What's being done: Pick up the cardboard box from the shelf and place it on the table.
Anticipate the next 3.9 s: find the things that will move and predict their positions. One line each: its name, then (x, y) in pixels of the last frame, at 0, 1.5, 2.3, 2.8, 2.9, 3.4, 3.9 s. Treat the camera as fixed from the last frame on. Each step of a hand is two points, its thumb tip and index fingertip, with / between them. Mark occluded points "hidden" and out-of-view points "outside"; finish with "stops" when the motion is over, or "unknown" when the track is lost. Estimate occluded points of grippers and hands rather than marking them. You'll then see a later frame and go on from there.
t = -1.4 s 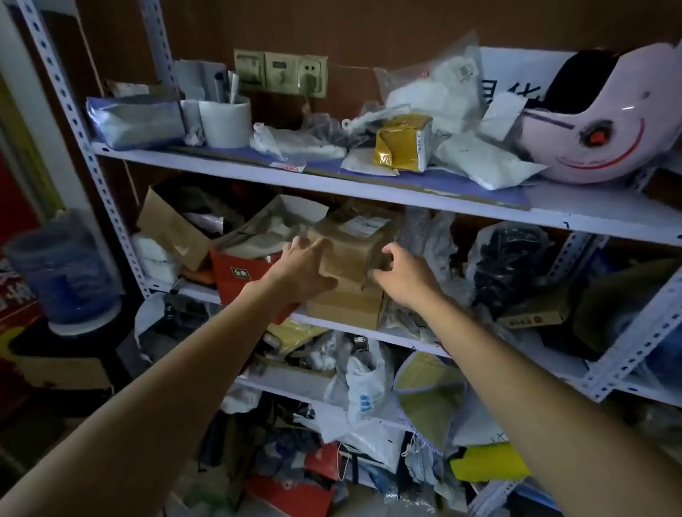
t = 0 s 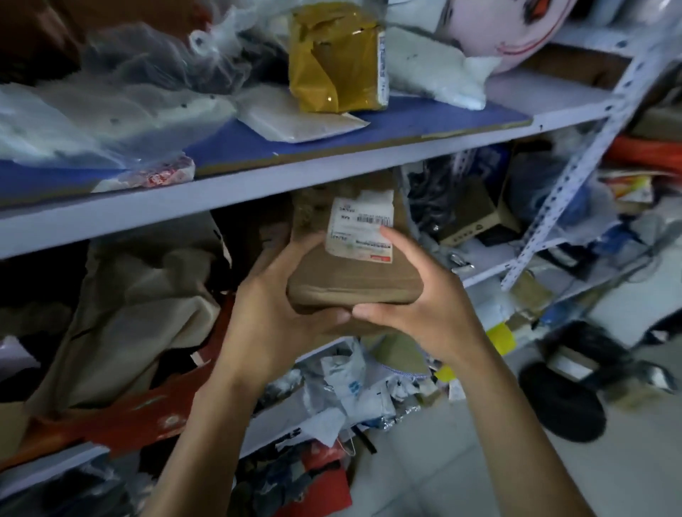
small taped cardboard box: (352, 243) outside hidden hidden hidden hidden hidden
left hand: (347, 313)/(330, 232) outside unknown
right hand: (353, 307)/(379, 221) outside unknown

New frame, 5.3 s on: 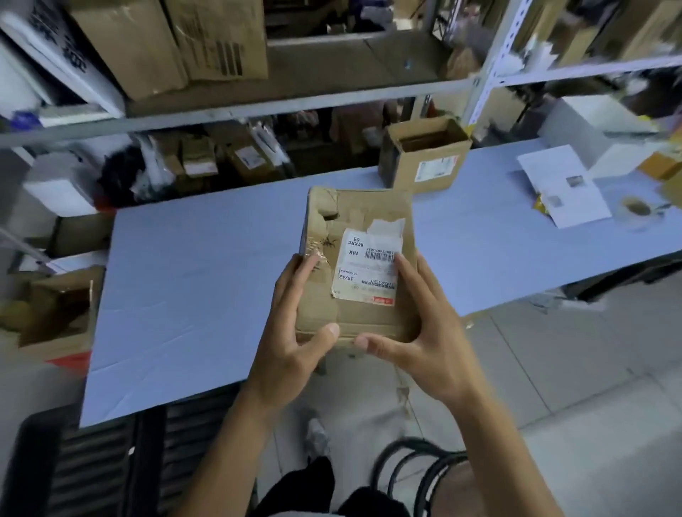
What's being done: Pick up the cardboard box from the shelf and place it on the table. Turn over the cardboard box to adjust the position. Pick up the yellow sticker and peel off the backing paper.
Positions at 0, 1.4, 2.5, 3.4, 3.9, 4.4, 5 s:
small taped cardboard box: (358, 263) (350, 276) (348, 278) (317, 247) stops
left hand: (331, 325)/(322, 255) (356, 309)/(328, 284) (374, 304)/(349, 283) (293, 271)/(277, 258) (380, 280)/(359, 263) (394, 244)/(380, 224) (382, 249)/(372, 233)
right hand: (355, 337)/(396, 249) (375, 305)/(359, 261) (367, 287)/(358, 269) (343, 260)/(346, 231) (386, 272)/(396, 236) (403, 247)/(413, 216) (395, 248)/(397, 227)

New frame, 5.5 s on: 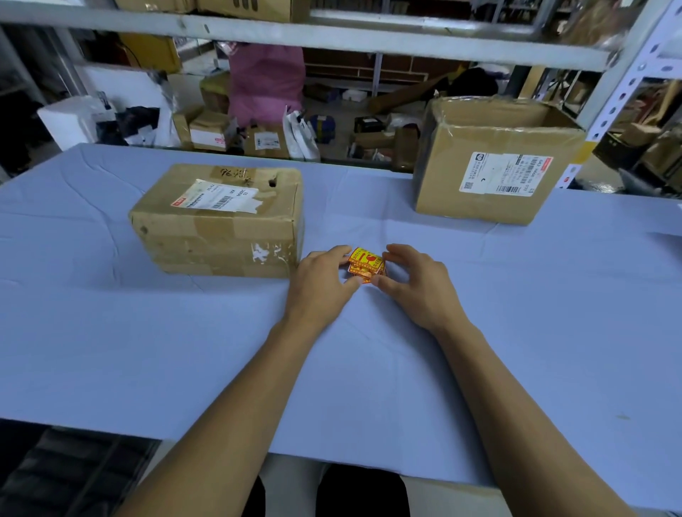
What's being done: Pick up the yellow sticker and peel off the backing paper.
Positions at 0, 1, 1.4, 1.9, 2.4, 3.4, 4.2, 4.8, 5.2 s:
yellow fragile sticker: (367, 260) (375, 258) (364, 296) (280, 316) (281, 329) (292, 308) stops
left hand: (359, 276)/(348, 245) (361, 273)/(356, 252) (350, 293)/(352, 272) (263, 302)/(261, 300) (272, 304)/(277, 303) (287, 315)/(290, 308) stops
right hand: (373, 275)/(389, 246) (389, 273)/(390, 265) (371, 296)/(379, 279) (294, 304)/(295, 309) (288, 310)/(286, 319) (307, 306)/(292, 312) (307, 306)/(294, 315) stops

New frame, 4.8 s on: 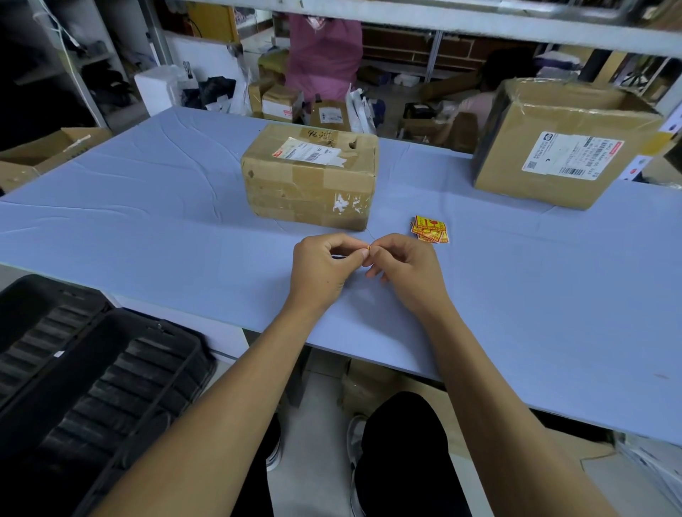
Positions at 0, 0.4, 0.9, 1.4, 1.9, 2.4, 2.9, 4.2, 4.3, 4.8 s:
left hand: (363, 252)/(369, 249) (364, 251)/(370, 248) (361, 250)/(368, 249) (362, 252)/(372, 250) (360, 253)/(368, 248) (361, 255)/(365, 255) (358, 256)/(362, 256) (366, 248)/(373, 249) (363, 245)/(369, 246) (357, 242)/(356, 245)
right hand: (380, 251)/(368, 258) (379, 250)/(369, 259) (377, 251)/(367, 259) (378, 252)/(367, 260) (379, 250)/(369, 259) (373, 254)/(366, 263) (372, 257)/(365, 265) (376, 254)/(374, 249) (368, 259)/(370, 243) (376, 249)/(368, 246)

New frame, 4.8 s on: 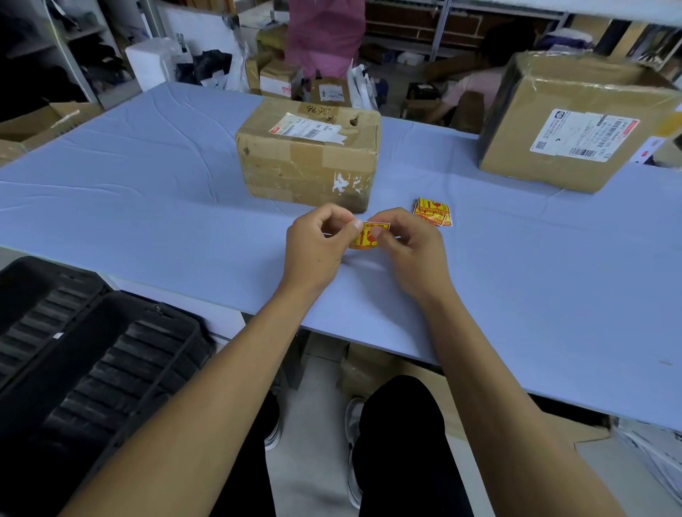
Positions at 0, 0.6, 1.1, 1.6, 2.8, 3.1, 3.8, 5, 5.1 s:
yellow fragile sticker: (370, 235) (356, 244) (356, 237) (369, 230) (370, 238) (372, 240) (388, 241) (368, 226) (362, 234)
left hand: (357, 223)/(356, 226) (356, 226)/(364, 229) (363, 231)/(357, 222) (362, 231)/(368, 233) (365, 234)/(370, 233) (363, 230)/(366, 235) (349, 226)/(354, 231) (352, 228)/(353, 236) (353, 227)/(353, 236)
right hand: (377, 231)/(369, 228) (380, 230)/(370, 238) (381, 228)/(372, 237) (380, 236)/(369, 239) (380, 234)/(371, 241) (383, 235)/(374, 241) (415, 246)/(403, 252) (356, 240)/(364, 241) (359, 237)/(365, 241)

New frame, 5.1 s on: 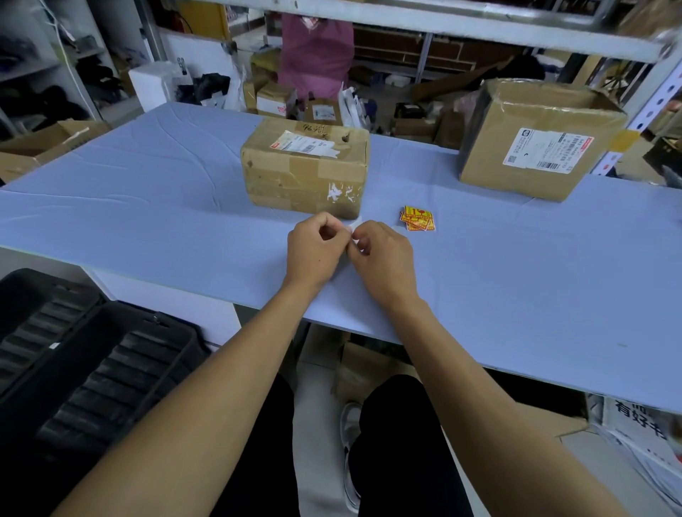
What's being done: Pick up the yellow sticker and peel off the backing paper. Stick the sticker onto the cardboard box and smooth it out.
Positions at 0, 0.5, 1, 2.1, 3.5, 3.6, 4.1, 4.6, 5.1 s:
yellow fragile sticker: (354, 236) (359, 232) (356, 218) (343, 194) stops
left hand: (346, 230)/(346, 238) (345, 229)/(344, 224) (342, 215)/(342, 216) (333, 180)/(329, 192) (337, 191)/(315, 148) (333, 198)/(315, 148) (339, 193)/(315, 149) (332, 173)/(316, 148) (334, 196)/(315, 152)
right hand: (352, 239)/(357, 242) (372, 233)/(371, 237) (367, 215)/(369, 224) (353, 189)/(358, 202) (344, 188)/(355, 150) (343, 199)/(354, 152) (340, 201)/(354, 153) (351, 180)/(356, 152) (346, 195)/(354, 155)

